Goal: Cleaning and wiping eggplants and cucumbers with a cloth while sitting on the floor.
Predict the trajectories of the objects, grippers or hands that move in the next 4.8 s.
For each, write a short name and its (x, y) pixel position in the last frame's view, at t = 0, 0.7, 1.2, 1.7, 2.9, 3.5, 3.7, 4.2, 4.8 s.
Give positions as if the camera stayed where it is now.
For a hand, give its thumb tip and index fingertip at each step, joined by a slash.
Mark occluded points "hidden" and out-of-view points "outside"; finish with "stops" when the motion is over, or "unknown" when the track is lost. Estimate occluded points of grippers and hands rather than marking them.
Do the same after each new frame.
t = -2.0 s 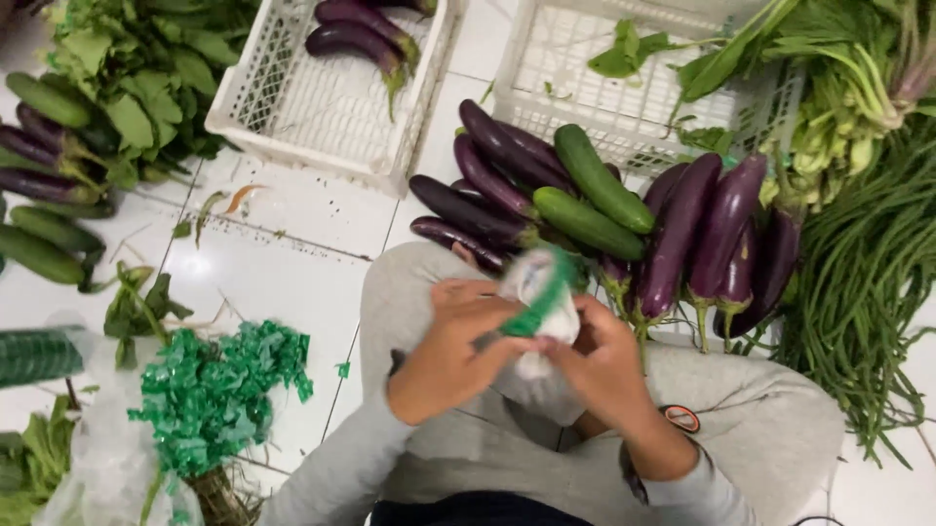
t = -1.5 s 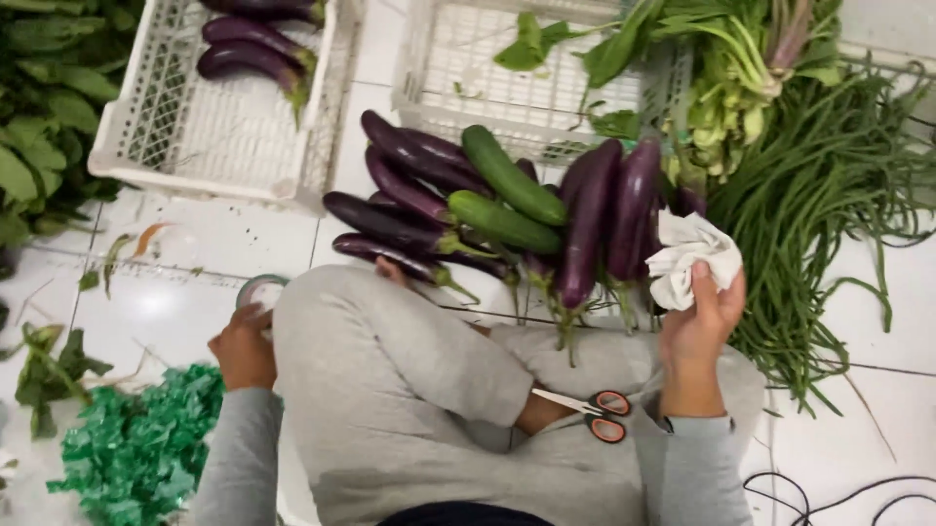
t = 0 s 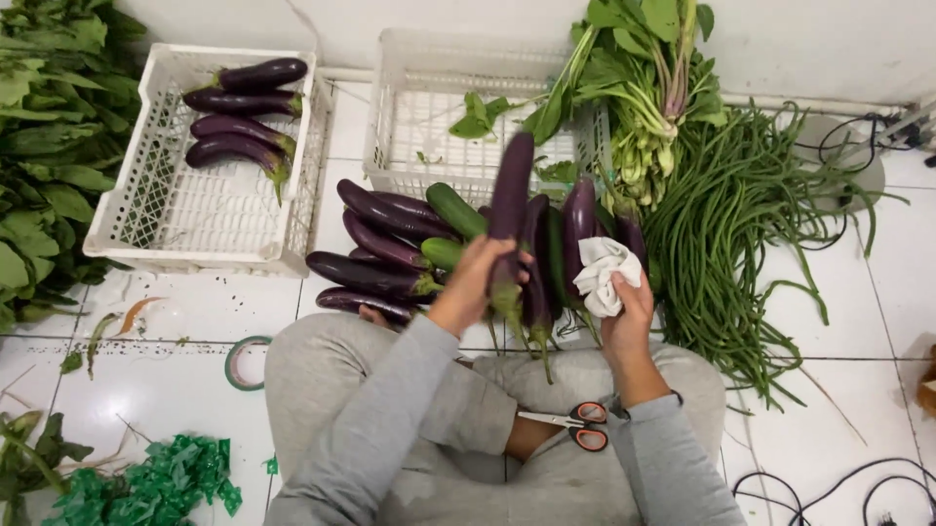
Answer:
white cloth: (605, 273) (486, 245) (624, 194) (647, 223) (631, 237) (621, 227) (622, 279) (561, 422) (552, 308)
orange-handled scissors: (572, 422) (572, 422) (572, 422) (572, 422) (572, 422) (572, 422) (572, 422) (545, 426) (518, 335)
long purple eggplant: (509, 212) (551, 228) (535, 236) (572, 287) (557, 281) (549, 263) (516, 226) (538, 230) (557, 251)
left hand: (512, 239)/(511, 236) (489, 239)/(507, 228) (531, 277)/(517, 227) (550, 316)/(557, 248) (518, 304)/(528, 255) (512, 295)/(508, 248) (503, 269)/(483, 228) (505, 281)/(489, 237) (522, 327)/(527, 284)
right hand: (616, 272)/(620, 256) (515, 256)/(498, 225) (619, 219)/(634, 180) (656, 211)/(619, 221) (678, 211)/(647, 218) (619, 218)/(630, 208) (589, 274)/(591, 269) (563, 443)/(559, 431) (527, 311)/(522, 303)

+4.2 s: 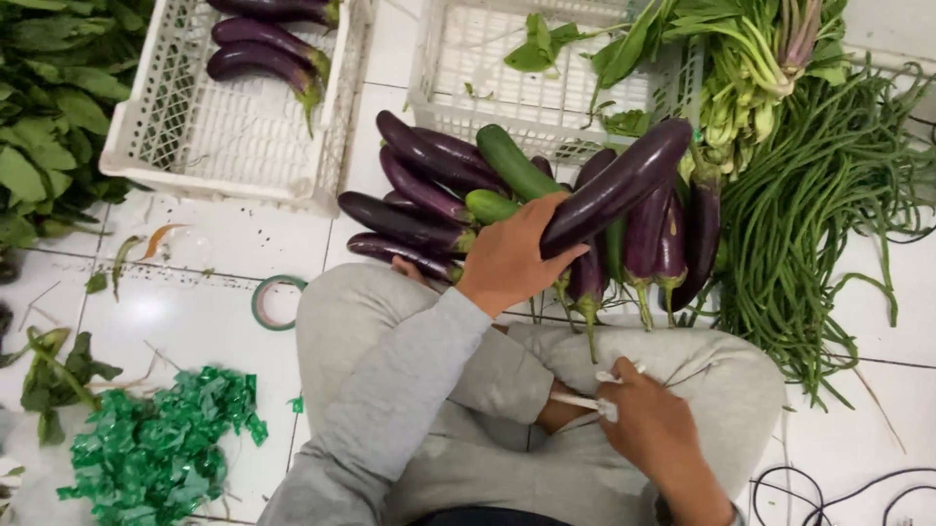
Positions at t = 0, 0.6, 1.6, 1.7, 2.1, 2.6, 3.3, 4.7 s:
green tape roll: (281, 302) (281, 302) (281, 302) (281, 302) (281, 302) (262, 288) (269, 295) (269, 295)
white cloth: (608, 400) (626, 284) (601, 255) (597, 255) (586, 253) (585, 255) (580, 257) (765, 256)
orange-handled scissors: (591, 403) (588, 311) (236, 265) (233, 263) hidden hidden hidden (265, 280)
long purple eggplant: (614, 188) (634, 222) (613, 282) (611, 280) (602, 272) (602, 271) (597, 275) (668, 275)
left hand: (578, 250)/(566, 195) (600, 309)/(609, 257) (229, 275)/(187, 240) (214, 276)/(193, 255) (254, 307)/(255, 281) (278, 299)/(274, 296) (261, 255)/(252, 239) (603, 298)/(634, 245)
right hand: (609, 422)/(604, 408) (594, 284)/(591, 274) (661, 262)/(625, 250) (652, 265)/(620, 251) (635, 259)/(609, 250) (631, 260)/(607, 250) (622, 260)/(601, 248) (837, 214)/(795, 237)

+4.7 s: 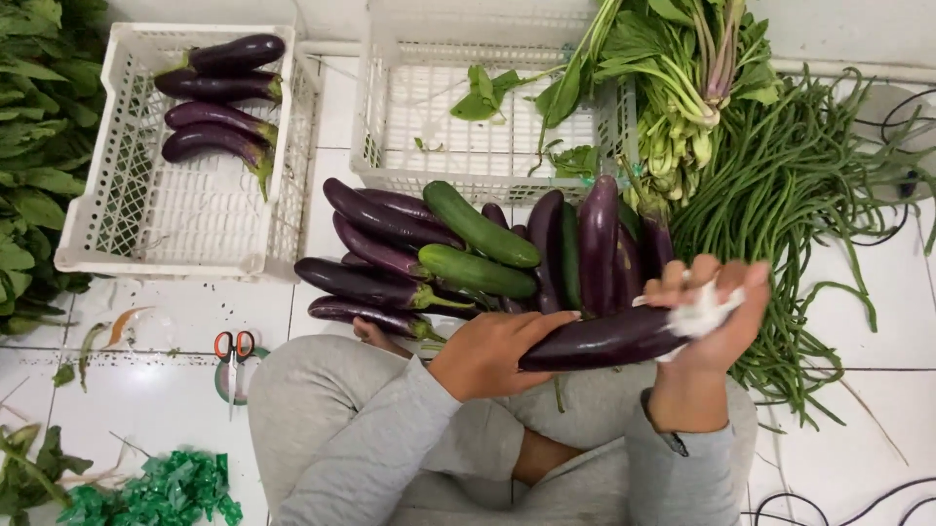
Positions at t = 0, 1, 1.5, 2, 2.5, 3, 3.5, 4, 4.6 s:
white cloth: (699, 314) (657, 285) (718, 276) (683, 292) (657, 288) (681, 274) (688, 301) (680, 340) (708, 315)
long purple eggplant: (607, 339) (597, 293) (605, 329) (604, 343) (598, 316) (616, 329) (606, 370) (604, 410) (634, 370)
left hand: (549, 364)/(571, 311) (573, 372)/(575, 278) (573, 402)/(586, 309) (561, 411)/(586, 327) (572, 394)/(584, 323) outside/(535, 509) outside outside outside
right hand: (763, 267)/(723, 296) (694, 303)/(691, 224) (800, 279)/(739, 257) (744, 277)/(704, 301) (668, 273)/(671, 236) (726, 272)/(696, 269) (739, 308)/(712, 297) (745, 345)/(704, 334) (771, 308)/(726, 305)

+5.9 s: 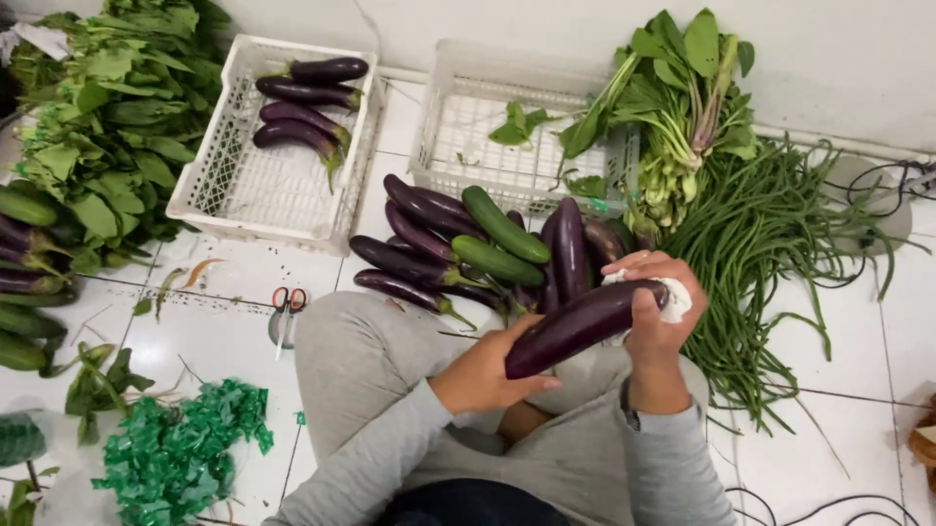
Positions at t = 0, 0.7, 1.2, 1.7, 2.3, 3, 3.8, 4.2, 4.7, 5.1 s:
white cloth: (668, 297) (534, 291) (591, 272) (509, 336) (536, 341) (540, 318) (553, 324) (541, 255) (444, 239) (498, 261)
long purple eggplant: (585, 326) (563, 273) (554, 286) (447, 223) (309, 135) (327, 165) stops
green cucumber: (497, 260) (497, 260) (497, 260) (497, 260) (497, 260) (490, 272) (512, 242) (521, 258) (477, 228) (466, 225)
left hand: (550, 383)/(555, 324) (473, 315)/(528, 277) (500, 326)/(522, 278) (446, 287)/(427, 240) (323, 189)/(306, 153) (450, 275)/(448, 252) (511, 246)/(498, 218) (493, 227)/(504, 221) (408, 208)/(457, 187) (413, 195)/(435, 174)
right hand: (644, 291)/(629, 279) (517, 325)/(506, 300) (562, 292)/(625, 236) (504, 334)/(504, 293) (535, 329)/(535, 306) (543, 295)/(546, 280) (578, 298)/(564, 301) (538, 257)/(560, 239) (430, 255)/(425, 242) (502, 266)/(504, 255)

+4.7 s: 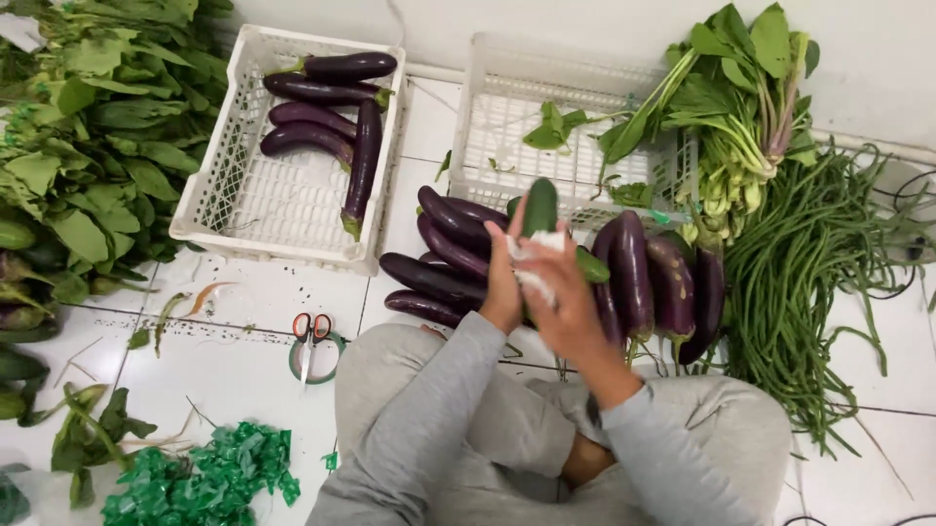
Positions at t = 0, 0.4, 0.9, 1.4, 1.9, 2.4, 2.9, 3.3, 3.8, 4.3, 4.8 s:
white cloth: (537, 263) (598, 288) (599, 179) (537, 218) (539, 190) (599, 298) (561, 224) (608, 241) (545, 147) (538, 255) (551, 210)
green cucumber: (540, 234) (527, 232) (555, 241) (537, 220) (543, 265) (496, 208) (521, 224) (541, 236) (545, 256) (503, 223) (542, 269)
left hand: (482, 222)/(532, 193) (491, 207)/(508, 179) (532, 219)/(538, 187) (509, 216)/(514, 184) (510, 224)/(541, 207) (466, 180)/(498, 189) (546, 237)/(557, 235) (501, 206)/(543, 209) (515, 221)/(545, 226) (462, 185)/(496, 195) (502, 205)/(531, 205)
right hand: (521, 283)/(512, 265) (605, 295)/(604, 280) (612, 187)/(624, 146) (536, 265)/(523, 213) (534, 212)/(514, 189) (637, 267)/(608, 263) (534, 271)/(544, 220) (621, 261)/(637, 251) (545, 212)/(558, 168) (534, 291)/(536, 273) (552, 263)/(551, 218)

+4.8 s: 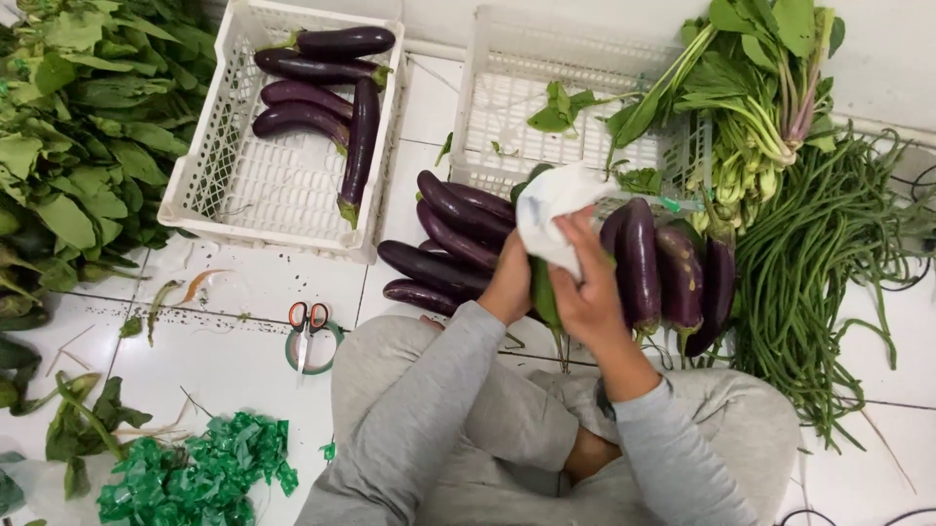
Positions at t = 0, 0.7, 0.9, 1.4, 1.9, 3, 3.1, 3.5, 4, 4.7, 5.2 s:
white cloth: (556, 209) (597, 222) (537, 250) (596, 226) (543, 285) (632, 269) (633, 272) (647, 270) (659, 267) (667, 245) (588, 253)
green cucumber: (544, 270) (558, 257) (510, 217) (555, 266) (456, 211) (245, 149) stops
dark green cucumber: (547, 242) (547, 242) (547, 242) (547, 242) (547, 242) (576, 222) (581, 224) (602, 222) (683, 184) (685, 239) (671, 203)
left hand: (503, 201)/(534, 201) (567, 230)/(579, 216) (468, 190)/(523, 176) (564, 229)/(554, 215) (443, 179)/(450, 189) (543, 266)/(565, 225) (532, 257)/(562, 225) (543, 252)/(568, 219) (601, 230)/(578, 204) (619, 266)/(607, 238) (540, 227)/(566, 220)
right hand: (556, 264)/(556, 218) (578, 263)/(609, 221) (532, 294)/(547, 247) (569, 264)/(575, 224) (566, 293)/(561, 271) (665, 262)/(655, 245) (668, 261)/(655, 244) (682, 259)/(669, 248) (697, 260)/(681, 243) (678, 264)/(693, 244) (578, 289)/(562, 282)

